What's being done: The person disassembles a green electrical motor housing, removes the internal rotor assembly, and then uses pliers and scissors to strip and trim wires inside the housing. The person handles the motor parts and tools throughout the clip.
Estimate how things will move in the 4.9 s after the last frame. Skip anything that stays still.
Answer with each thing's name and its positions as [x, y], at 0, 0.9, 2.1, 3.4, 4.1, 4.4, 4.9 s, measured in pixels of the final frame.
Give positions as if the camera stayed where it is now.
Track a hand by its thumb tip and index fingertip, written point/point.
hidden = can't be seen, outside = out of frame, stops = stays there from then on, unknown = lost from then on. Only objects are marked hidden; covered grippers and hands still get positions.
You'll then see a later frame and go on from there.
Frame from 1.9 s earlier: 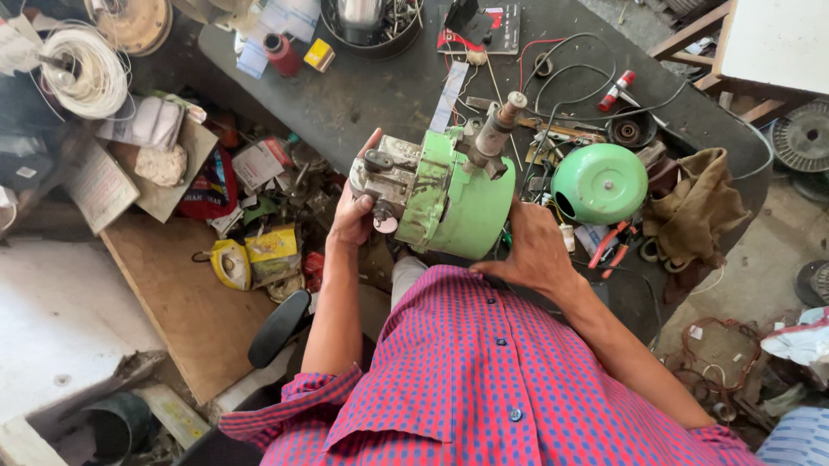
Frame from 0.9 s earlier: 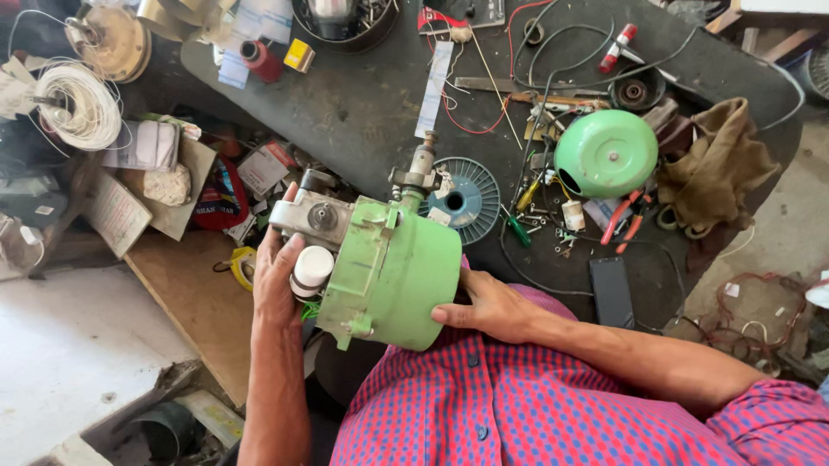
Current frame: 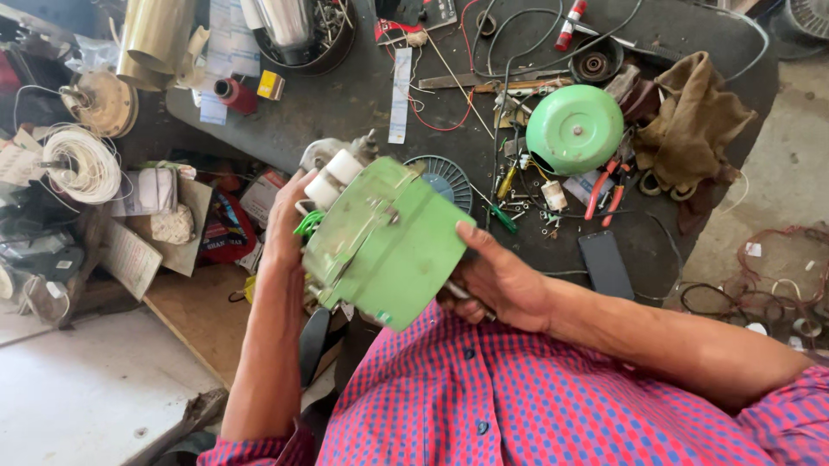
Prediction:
green electric motor assembly: [382, 238] [414, 127] [443, 164] [461, 181] [471, 182] [489, 180] [516, 156]
left hand: [308, 177]/[327, 177] [335, 105]/[335, 98] [366, 164]/[317, 133] [342, 142]/[363, 123] [343, 141]/[381, 128] [351, 146]/[383, 126] [370, 145]/[396, 130]
right hand: [470, 224]/[423, 281] [485, 154]/[485, 147] [493, 244]/[505, 181] [522, 253]/[517, 197] [535, 258]/[521, 192] [562, 257]/[546, 203] [613, 223]/[601, 184]

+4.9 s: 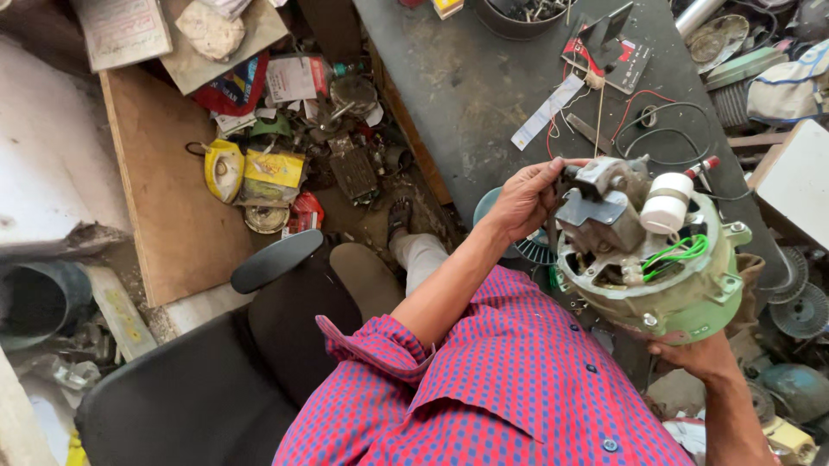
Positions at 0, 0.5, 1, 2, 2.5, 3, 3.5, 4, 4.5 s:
green electric motor assembly: [644, 252] [643, 244] [639, 240] [605, 199] [590, 203] [567, 222] [557, 222] [554, 229] [583, 253]
left hand: [556, 157]/[589, 163] [557, 157]/[574, 140] [550, 155]/[568, 136] [513, 122]/[538, 124] [515, 129]/[541, 121] [508, 133]/[536, 122] [506, 130]/[523, 108] [504, 134]/[522, 108] [522, 143]/[546, 124]
right hand: [650, 347]/[657, 310] [657, 335]/[658, 303] [647, 335]/[649, 288] [616, 281]/[647, 249] [605, 289]/[643, 255] [605, 303]/[607, 268] [619, 278]/[627, 265] [650, 259]/[628, 249] [636, 317]/[632, 277]

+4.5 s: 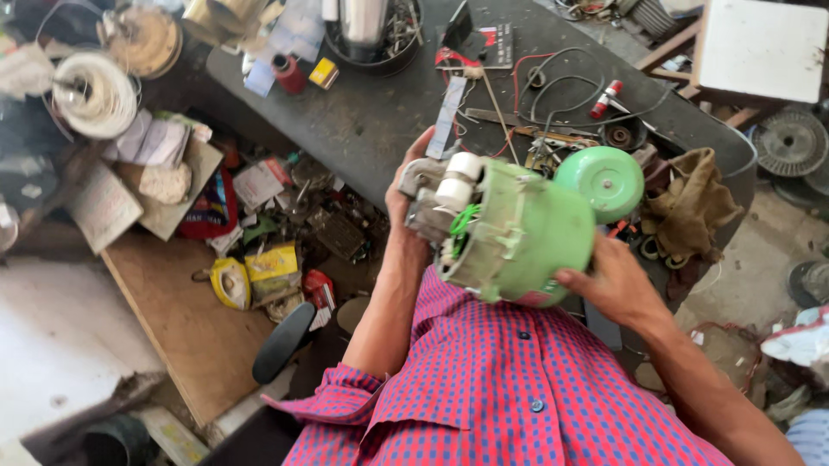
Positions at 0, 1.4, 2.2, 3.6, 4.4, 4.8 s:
green electric motor assembly: [508, 233] [581, 142] [620, 129] [577, 192] [563, 198] [549, 176]
left hand: [414, 162]/[432, 136] [490, 85]/[506, 80] [555, 20]/outside [594, 118]/[602, 91] [554, 140]/[562, 112] [523, 134]/[529, 97]
right hand: [561, 274]/[564, 234] [672, 157]/[651, 141] [704, 179]/[660, 143] [679, 262]/[688, 249] [573, 247]/[615, 226] [566, 230]/[599, 209]

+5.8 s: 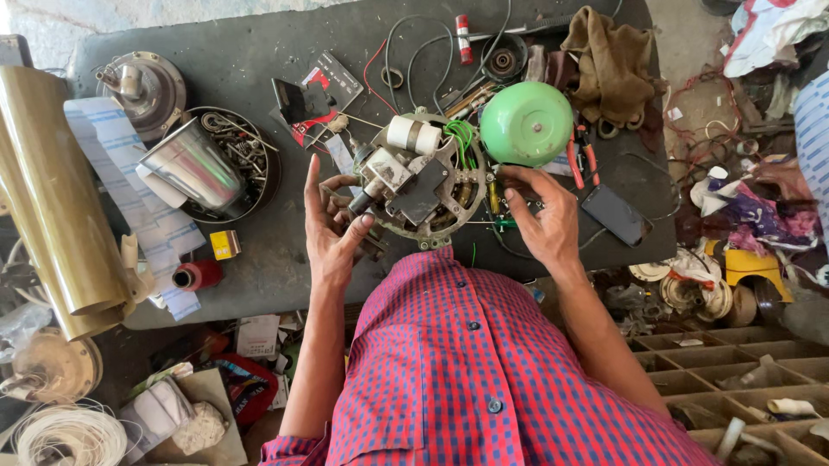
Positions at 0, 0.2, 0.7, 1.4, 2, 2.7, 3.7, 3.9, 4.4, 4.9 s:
green electric motor assembly: [422, 181] [422, 182] [421, 190] [426, 190] [426, 190] [430, 193] [437, 198] [438, 199] [440, 191] [453, 175]
left hand: [375, 217]/[313, 158] [373, 220]/[316, 161] [379, 223]/[327, 164] [382, 221]/[334, 165] [383, 221]/[337, 165] [385, 225]/[343, 167] [390, 228]/[351, 168] [393, 231]/[354, 169] [388, 224]/[342, 164] [400, 215]/[348, 163]
right hand: [509, 189]/[508, 167] [496, 176]/[496, 150] [462, 162]/[464, 149] [473, 157]/[469, 132] [495, 146]/[484, 125] [484, 145]/[475, 131] [480, 170]/[483, 153] [486, 171]/[485, 153] [545, 201]/[550, 182] [550, 270]/[553, 258]

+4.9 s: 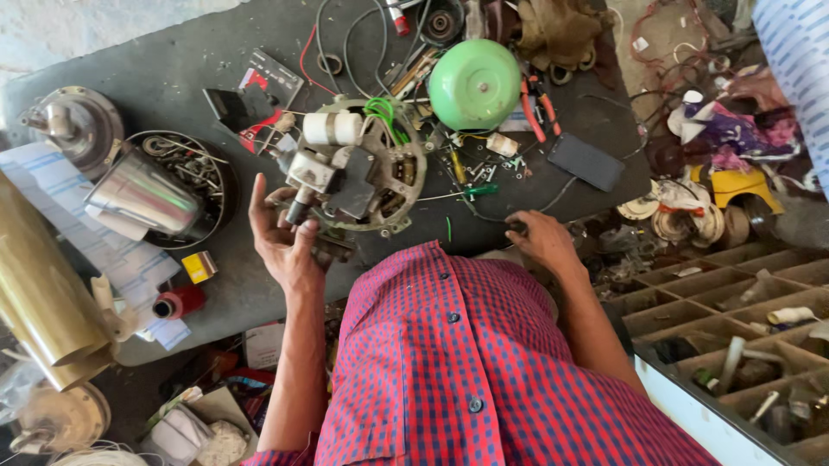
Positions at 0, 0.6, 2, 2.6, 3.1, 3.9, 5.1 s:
green electric motor assembly: [359, 168] [319, 198] stops
green dome motor cover: [474, 85] [474, 85] [529, 69] [498, 85] [520, 114] [505, 152] [506, 150]
left hand: [317, 220]/[258, 178] [350, 248]/[291, 234] [481, 223]/[457, 199] [494, 202]/[473, 182] [497, 184]/[459, 153] [471, 183]/[464, 154] [477, 166]/[471, 142]
right hand: [509, 237]/[511, 223] [523, 173]/[522, 155] [591, 74]/[547, 74] [543, 54]/[524, 51] [563, 69]/[541, 68] [557, 121]/[525, 100] [557, 127]/[524, 129]

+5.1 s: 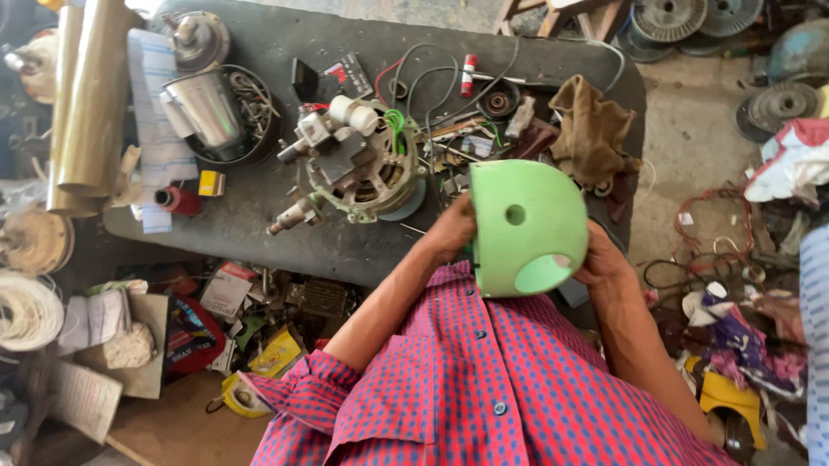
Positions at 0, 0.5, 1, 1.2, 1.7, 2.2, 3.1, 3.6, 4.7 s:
green dome motor cover: [527, 228] [551, 209] [492, 204] [488, 201] [502, 212] [492, 215] [490, 227] [493, 239] [502, 221]
left hand: [495, 219]/[502, 199] [478, 217]/[466, 187] [450, 219]/[470, 213] [421, 198]/[447, 200] [432, 210]/[448, 191] [443, 232]/[440, 194] [435, 246]/[435, 199] [439, 247]/[443, 207] [435, 277]/[424, 188]
right hand: [577, 224]/[550, 213] [582, 204]/[553, 190] [552, 206]/[525, 188] [561, 199]/[523, 186] [581, 181]/[533, 177] [567, 183]/[529, 185] [554, 185]/[528, 182] [561, 175]/[541, 176] [593, 168]/[574, 170]

